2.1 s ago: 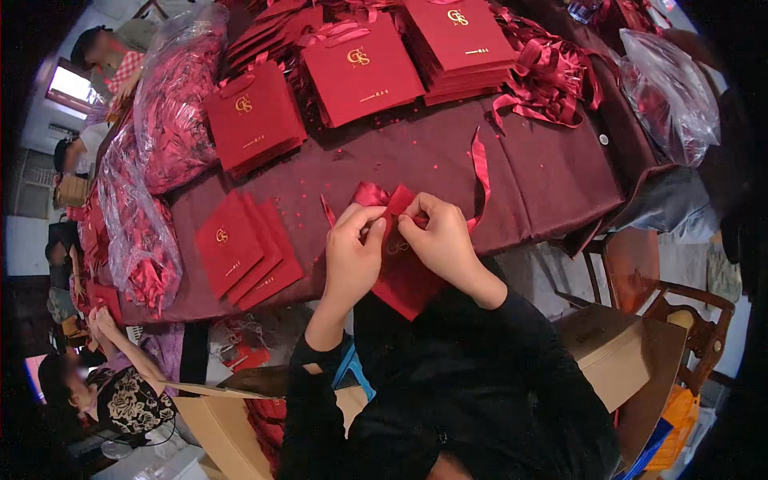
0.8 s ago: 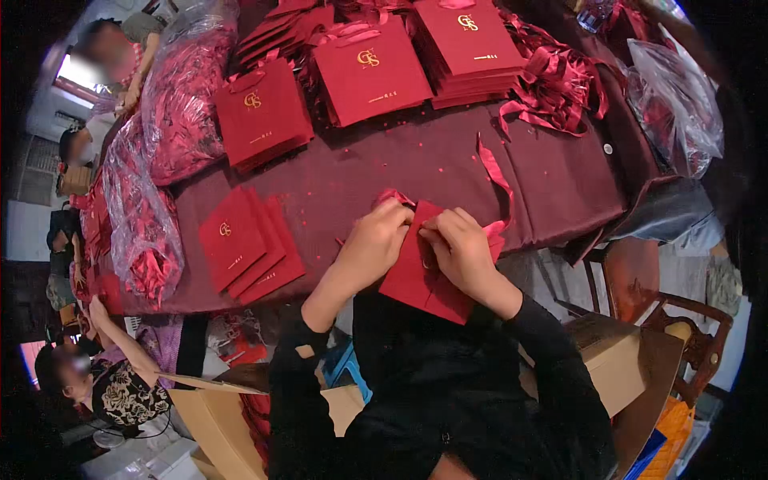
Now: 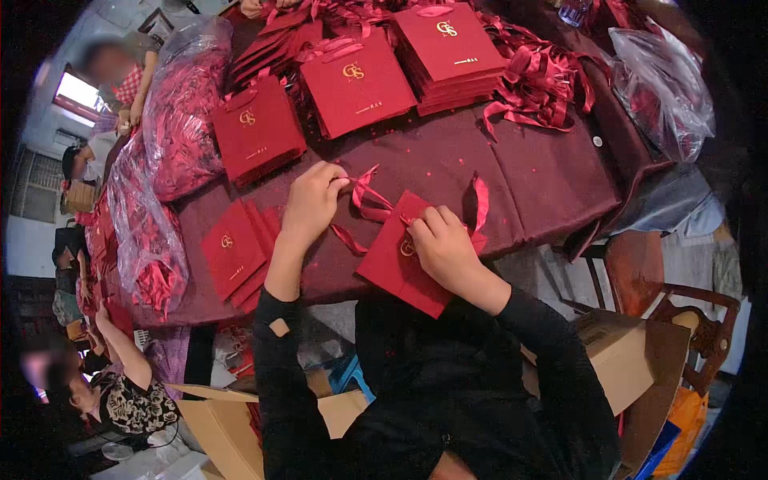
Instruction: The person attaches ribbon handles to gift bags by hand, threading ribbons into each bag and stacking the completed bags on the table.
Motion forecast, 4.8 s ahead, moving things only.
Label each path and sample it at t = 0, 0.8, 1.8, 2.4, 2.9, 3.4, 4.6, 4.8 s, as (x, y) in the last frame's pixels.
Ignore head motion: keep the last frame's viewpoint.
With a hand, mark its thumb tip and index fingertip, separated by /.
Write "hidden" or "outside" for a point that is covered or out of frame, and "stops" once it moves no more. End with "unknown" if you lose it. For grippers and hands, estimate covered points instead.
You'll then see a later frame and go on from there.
red gift bag with gold logo: (410, 256) (416, 242) (419, 231) (420, 226) (428, 225) (442, 229) (428, 230) (430, 232)
red satin ribbon: (479, 210) (438, 217) (436, 241) (423, 242) (414, 236) (430, 263) (382, 246) (375, 245)
left hand: (342, 178)/(340, 176) (387, 261)/(360, 235) (373, 251)/(366, 239) (373, 253)/(369, 243) (375, 255)/(374, 242) (376, 263)/(385, 248) (308, 249)/(306, 244) (287, 240)/(285, 234)
right hand: (419, 243)/(415, 227) (463, 232)/(461, 209) (395, 260)/(391, 247) (392, 255)/(395, 248) (387, 251)/(394, 248) (404, 262)/(402, 250) (396, 268)/(413, 261) (409, 246)/(413, 229)

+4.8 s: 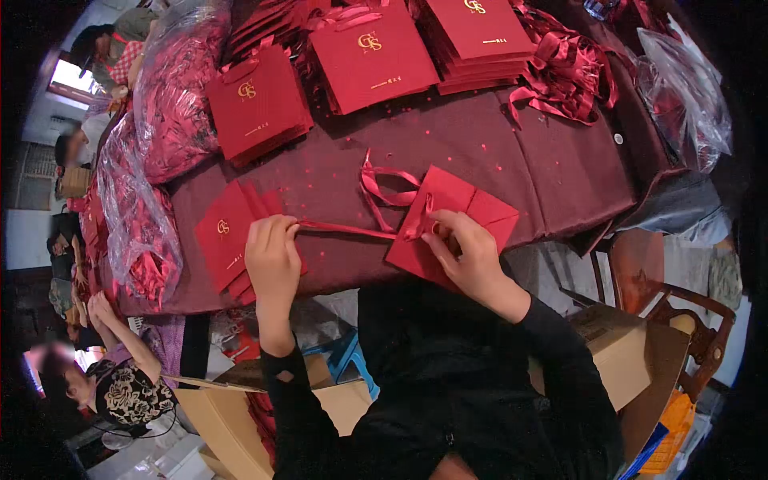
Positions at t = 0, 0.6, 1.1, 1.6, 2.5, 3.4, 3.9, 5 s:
red gift bag with gold logo: (452, 224) (452, 230) (453, 226) (255, 92) (262, 103) (233, 174) stops
red gift bag with gold logo: (229, 236) (229, 236) (229, 236) (229, 236) (229, 236) (392, 202) (498, 388) (396, 297)
red satin ribbon: (390, 235) (420, 214) (410, 230) (216, 53) hidden hidden hidden hidden
red satin ribbon: hidden hidden hidden hidden hidden hidden (548, 301) (393, 278)
left hand: (290, 227)/(288, 221) (370, 188)/(376, 170) (357, 188)/(363, 166) (167, 147)/(168, 141) (220, 114)/(202, 113) (406, 227)/(375, 190) (482, 379)/(455, 373) (367, 283)/(365, 266)
right hand: (428, 238)/(433, 219) (433, 248)/(408, 228) (451, 289)/(435, 251) (267, 49)/(278, 46) (252, 69)/(283, 28) (450, 249)/(430, 228) (502, 334)/(489, 331) (387, 277)/(390, 272)

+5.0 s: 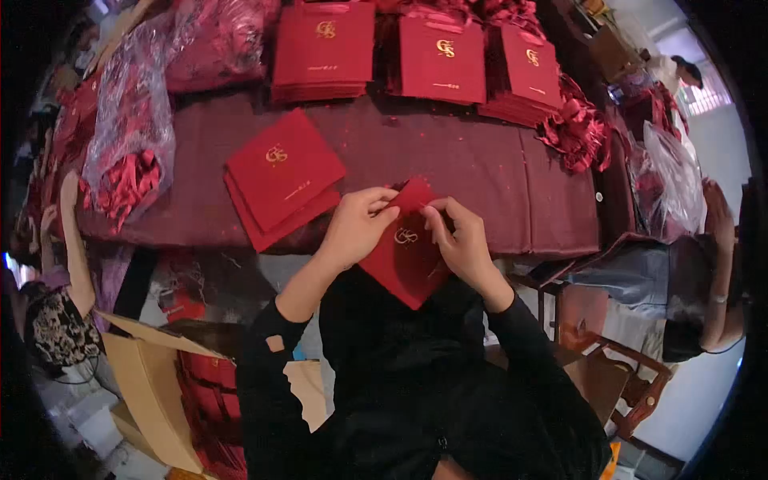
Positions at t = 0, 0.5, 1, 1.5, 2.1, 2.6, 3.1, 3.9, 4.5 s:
red gift bag with gold logo: (408, 244) (423, 241) (429, 244) (439, 249) (457, 248) (460, 244) (451, 243) (479, 230) (467, 219)
red satin ribbon: (430, 216) (430, 205) (428, 198) (433, 198) (453, 206) (448, 209) (442, 205) (495, 221) (477, 198)
left hand: (399, 209)/(400, 194) (405, 204)/(409, 195) (408, 206)/(410, 193) (417, 210)/(419, 197) (435, 212)/(444, 205) (409, 176)/(413, 178) (390, 170)/(388, 158) (420, 221)/(404, 202) (401, 206)/(398, 198)
right hand: (427, 211)/(428, 209) (428, 206)/(435, 207) (430, 204)/(436, 206) (433, 204)/(439, 208) (457, 214)/(461, 211) (458, 222)/(466, 220) (447, 231)/(457, 227) (504, 264)/(497, 274) (495, 232)/(481, 238)

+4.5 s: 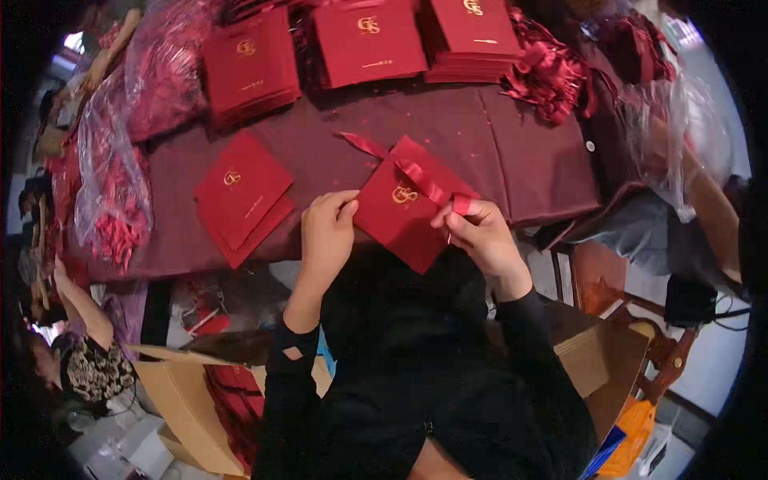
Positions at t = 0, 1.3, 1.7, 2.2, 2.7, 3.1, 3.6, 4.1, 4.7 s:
red gift bag with gold logo: (414, 204) (422, 205) (424, 205) (424, 206) (434, 205) (432, 194) (424, 182) (426, 188) (422, 192)
red satin ribbon: (420, 180) (411, 183) (415, 185) (395, 195) (394, 193) (350, 138) (381, 113) stops
red satin ribbon: hidden hidden hidden hidden hidden hidden (569, 102) (643, 43) outside
left hand: (350, 200)/(348, 192) (366, 214)/(368, 201) (366, 216)/(372, 209) (302, 200)/(301, 195) (271, 193)/(271, 192) (388, 230)/(372, 200) (416, 188)/(414, 152) (414, 186)/(415, 133) (412, 187)/(412, 143)
right hand: (445, 214)/(432, 222) (381, 211)/(393, 212) (383, 224)/(390, 214) (390, 220)/(404, 205) (385, 249)/(402, 196) (457, 181)/(458, 156) (568, 101)/(571, 107) (640, 45)/(634, 42) outside/(561, 1)

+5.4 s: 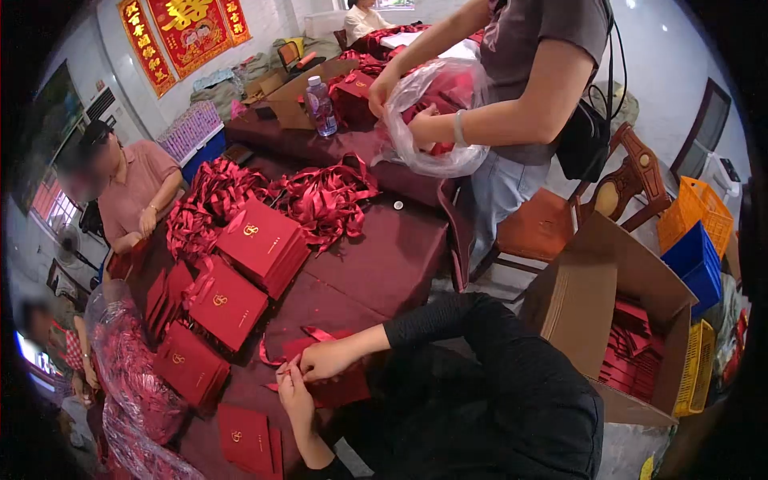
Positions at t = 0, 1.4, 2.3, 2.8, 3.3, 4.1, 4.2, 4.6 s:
red satin ribbon: (317, 335) (345, 362) (349, 365) (348, 362) stops
left hand: (290, 366)/(301, 362) (296, 369)/(309, 374) stops
right hand: (304, 381)/(315, 384) (452, 120)/(447, 114) (454, 78)/(447, 74) (429, 104)/(430, 103) (449, 18)/(455, 15) (437, 119)/(435, 112) (434, 110)/(431, 103) (420, 38)/(423, 39)

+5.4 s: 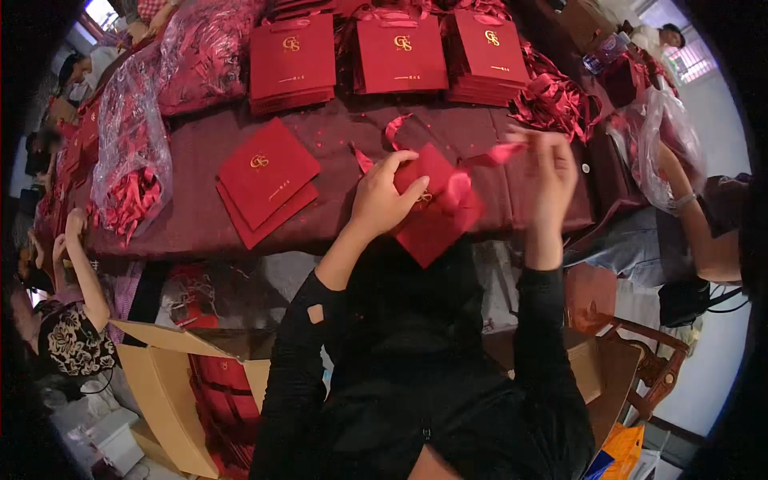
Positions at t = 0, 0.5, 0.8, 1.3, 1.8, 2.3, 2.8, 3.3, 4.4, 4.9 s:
red gift bag with gold logo: (428, 204) (426, 206) (428, 209) (429, 208) (432, 223) (427, 224) (428, 229) (426, 235) (430, 212) (426, 220)
red satin ribbon: (394, 130) (395, 132) (395, 133) (399, 134) (403, 132) (402, 133) (402, 134) (415, 135) (399, 138) (405, 139)
red satin ribbon: (468, 174) (460, 187) (444, 175) (432, 177) (429, 160) (409, 170) (412, 170) hidden hidden (418, 201)
left hand: (422, 178)/(413, 156) (418, 173)/(413, 163) (415, 174)/(415, 167) (415, 173)/(415, 166) (413, 172)/(415, 164) (411, 174)/(412, 164) (410, 173)/(416, 164) (422, 183)/(422, 171) (406, 177)/(407, 164) (410, 184)/(410, 174)
right hand: (544, 133)/(529, 136) (459, 172)/(455, 167) (443, 174)/(448, 175) (433, 177)/(437, 177) (429, 174)/(435, 172) (419, 173)/(431, 163) (419, 176)/(431, 164) (420, 186)/(428, 170) (687, 148)/(685, 150) (694, 170)/(695, 179)

